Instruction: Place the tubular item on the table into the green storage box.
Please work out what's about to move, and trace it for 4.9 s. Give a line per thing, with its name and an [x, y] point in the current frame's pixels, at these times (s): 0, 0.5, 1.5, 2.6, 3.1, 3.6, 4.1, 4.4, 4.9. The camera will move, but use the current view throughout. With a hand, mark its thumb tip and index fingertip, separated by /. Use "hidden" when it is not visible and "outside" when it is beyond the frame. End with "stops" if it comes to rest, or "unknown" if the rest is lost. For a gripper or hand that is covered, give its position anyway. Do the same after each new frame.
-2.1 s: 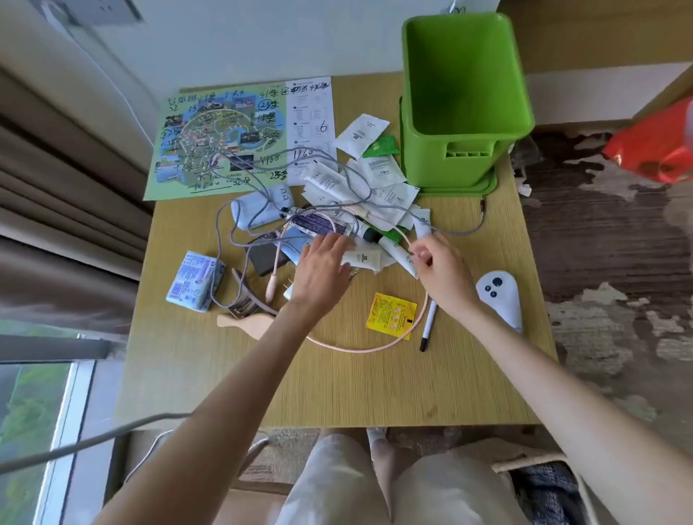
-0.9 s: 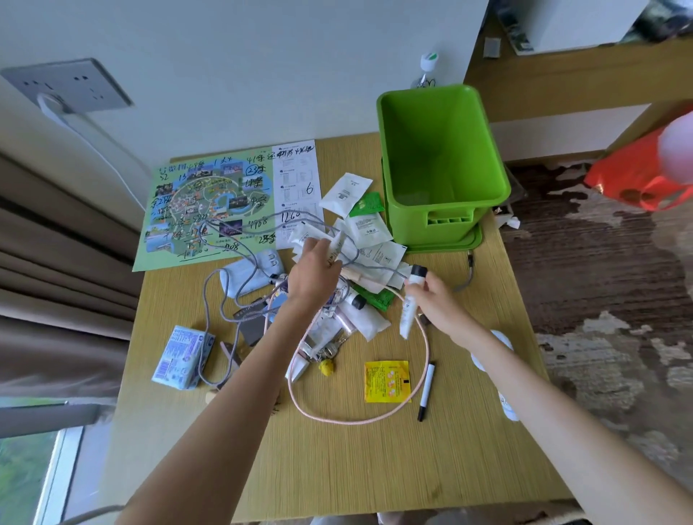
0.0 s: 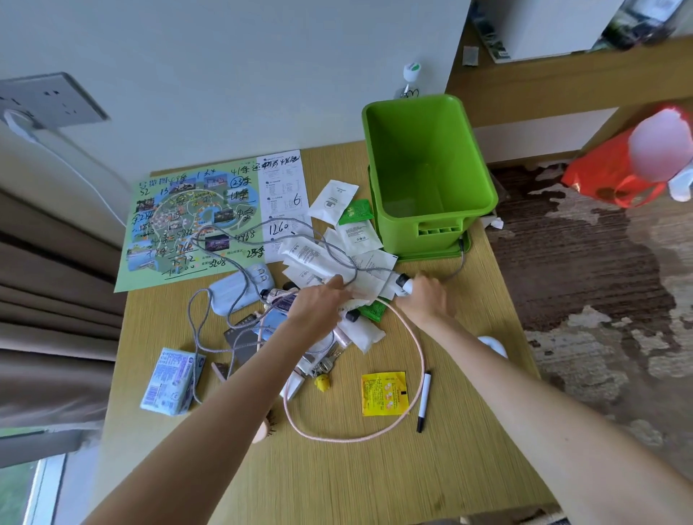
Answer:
white tube with black cap: [406, 285] [447, 315] [442, 396] [468, 185] [408, 183] [392, 212] stops
white tube with black cap: [425, 322] [447, 347] [436, 411] [474, 214] [421, 177] [411, 185] stops
white tube with black cap: [343, 280] [359, 277] [379, 360] [323, 163] [287, 150] [339, 118] [422, 175] [429, 177] [433, 198]
slim white tube with black cap: hidden [368, 286] [379, 376] [343, 172] [306, 156] [356, 123] [424, 186] [423, 195] [422, 207]
white pen with black cap: [423, 402] [423, 402] hidden [445, 188] [401, 189] [382, 205] stops
yellow sachet: [384, 393] [384, 393] [388, 392] [381, 180] [339, 163] [389, 140] [426, 228] stops
left hand: [342, 313]/[350, 290] [368, 292]/[353, 286] [369, 392]/[365, 359] [353, 188]/[349, 192] [321, 165]/[319, 172] [371, 130]/[367, 136] [422, 197]/[416, 189] [416, 189]/[416, 175] [433, 180]/[418, 173]
right hand: [398, 298]/[410, 295] [423, 321]/[436, 325] [432, 408]/[443, 418] [441, 195]/[461, 204] [399, 186]/[408, 183] [423, 162]/[422, 157] [466, 167]/[475, 147] stops

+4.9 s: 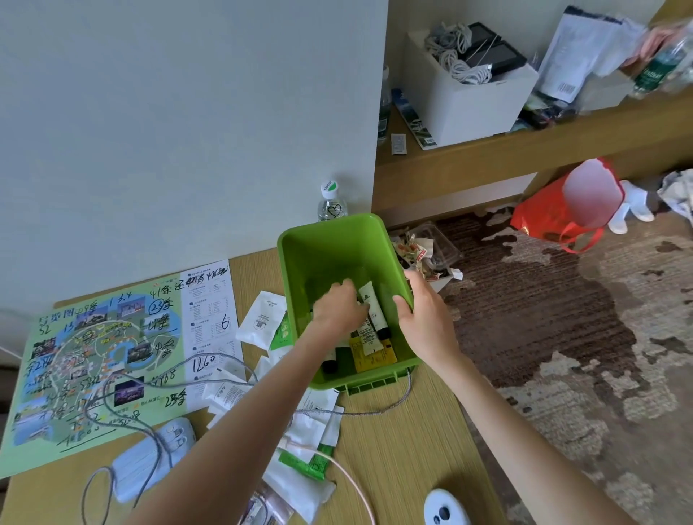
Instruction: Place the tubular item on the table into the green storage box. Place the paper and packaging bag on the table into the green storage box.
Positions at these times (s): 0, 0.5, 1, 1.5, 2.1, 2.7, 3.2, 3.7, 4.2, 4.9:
green sachet: [307, 462] [307, 462] [307, 462] [307, 462] [307, 462] [307, 462] [307, 462] hidden hidden [335, 480]
long white packet: [230, 394] [230, 394] [230, 394] [230, 394] [253, 414] [270, 428] [261, 389] [159, 402] [168, 453] [242, 414]
long white packet: [298, 488] [298, 488] [298, 488] [298, 488] [298, 488] [298, 488] [298, 488] [298, 488] [255, 438] [322, 455]
gray data cable: [211, 381] [211, 381] [211, 381] [186, 380] [174, 372] stops
pink cable: [361, 493] [361, 493] [361, 493] [361, 493] outside outside outside outside stops
left hand: [366, 302]/[351, 291] [249, 320]/[256, 316] [251, 451]/[247, 437] [205, 405]/[204, 406] [238, 426]/[266, 398] [257, 435]/[274, 402] [238, 406]/[240, 395] [153, 385]/[155, 398] [164, 423]/[163, 414] [247, 435]/[254, 441]
right hand: [398, 294]/[403, 271] [374, 320]/[374, 287] [291, 412]/[274, 407] [303, 434]/[297, 417] [306, 448]/[300, 444] [355, 440]/[353, 438] [315, 445]/[320, 446] [280, 483]/[282, 441] [285, 455]/[287, 450] [326, 483]/[324, 425]

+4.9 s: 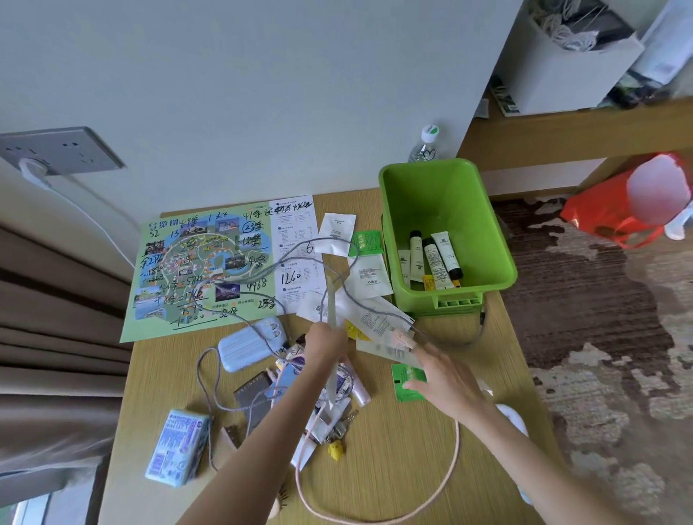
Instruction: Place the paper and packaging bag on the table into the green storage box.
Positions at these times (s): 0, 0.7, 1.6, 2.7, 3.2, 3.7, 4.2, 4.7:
yellow sachet: [355, 331] [361, 336] [368, 255] [450, 276] stops
green sachet: [408, 382] [412, 387] [441, 243] [421, 272] hidden hidden hidden hidden
long white packet: [330, 319] [345, 307] [321, 261] [423, 219] [431, 238] stops
long white packet: [406, 355] [414, 368] [472, 214] [415, 220] stops
long white packet: [316, 306] [316, 306] [316, 306] [316, 306] [316, 306] [316, 306] [316, 306] [344, 315]
wide white packet: [379, 318] [379, 318] [379, 318] [379, 318] [379, 318] [379, 318] [379, 318] [361, 305]
left hand: [335, 336]/[338, 343] [350, 334]/[348, 334] [340, 251]/[344, 259] [438, 212]/[431, 215] [439, 210]/[421, 195] [337, 257]/[343, 252] [313, 308]/[320, 293] [319, 320]/[333, 309]
right hand: [402, 381]/[402, 337] [409, 386]/[415, 363] [454, 232]/[462, 229] [492, 245]/[500, 214] [494, 245]/[503, 213] [454, 244]/[460, 216] [356, 342]/[357, 319] [365, 326]/[365, 296]

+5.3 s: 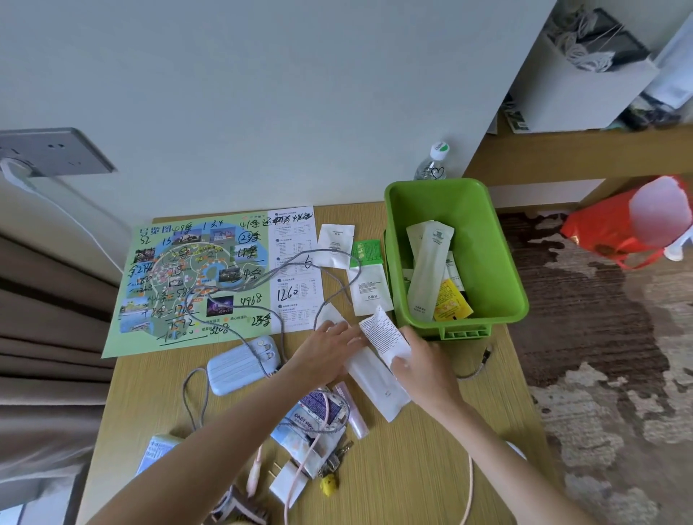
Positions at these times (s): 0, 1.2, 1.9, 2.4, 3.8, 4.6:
long white packet: [366, 368] [382, 311] [428, 247] [437, 254] stops
wide white packet: [386, 337] [476, 315] [450, 282] stops
small white sachet: [369, 289] [369, 289] [369, 289] [369, 289] [359, 258] [338, 239]
small white sachet: [335, 246] [335, 246] [335, 246] [335, 246] [329, 247] [330, 218]
left hand: [350, 365]/[366, 333] [371, 329]/[367, 329] [424, 224]/[408, 193] [328, 259]/[331, 242] [310, 256]/[316, 247] [319, 232]/[317, 232]
right hand: [404, 357]/[404, 351] [483, 341]/[478, 312] [492, 255]/[494, 231] [369, 256]/[362, 238] [363, 274]/[367, 267] [342, 229]/[347, 226]

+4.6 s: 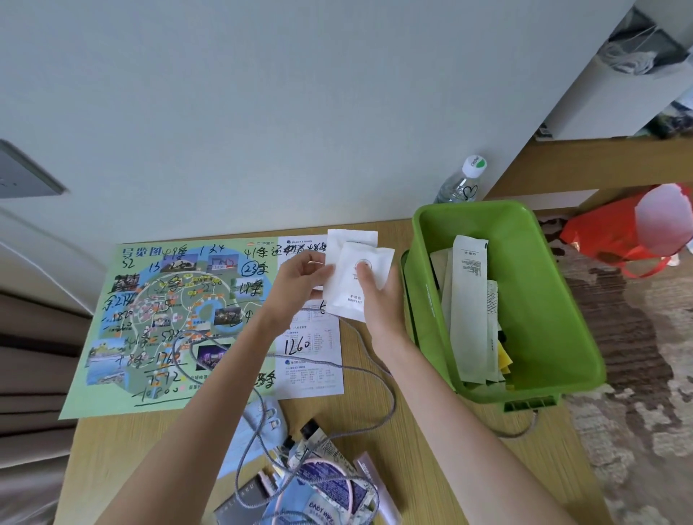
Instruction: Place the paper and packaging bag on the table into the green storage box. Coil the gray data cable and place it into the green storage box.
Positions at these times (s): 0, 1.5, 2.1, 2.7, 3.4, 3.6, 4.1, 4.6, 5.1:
green sachet: hidden [386, 235] [522, 312] [525, 339] stops
small white sachet: [360, 280] [495, 360] stops
small white sachet: [346, 251] [479, 365] hidden hidden hidden hidden hidden hidden hidden
gray data cable: [341, 366] [341, 366] [341, 366] [341, 366] [341, 366] [341, 366] [341, 366] [337, 407] [355, 411]
left hand: [331, 267]/[330, 268] [368, 228]/[368, 227] [502, 312]/[494, 292] [506, 290]/[507, 287] outside/[317, 513] outside/[324, 522] [304, 524]/[308, 522] [286, 470]/[282, 457] [299, 448]/[291, 453]
right hand: [362, 265]/[366, 259] [483, 321]/[474, 300] [572, 311]/[574, 284] [577, 315]/[580, 289] [448, 507]/[441, 488] [403, 517]/[400, 498] [361, 496]/[347, 467] [362, 444]/[349, 409] [447, 440]/[448, 426]

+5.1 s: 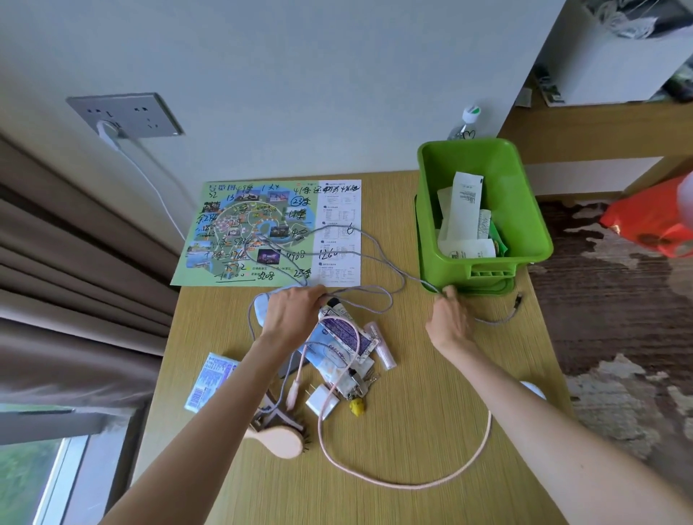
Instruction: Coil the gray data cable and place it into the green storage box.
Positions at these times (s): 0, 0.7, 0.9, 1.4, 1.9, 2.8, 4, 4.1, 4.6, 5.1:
gray data cable: [363, 271] [361, 202] [355, 134] outside outside outside outside outside [283, 1] outside
left hand: [324, 290]/[319, 298] [310, 170]/[315, 168] [290, 71]/[306, 67] outside outside outside outside outside outside outside
right hand: [435, 319]/[437, 311] [441, 182]/[414, 154] [444, 69]/[420, 32] outside unknown

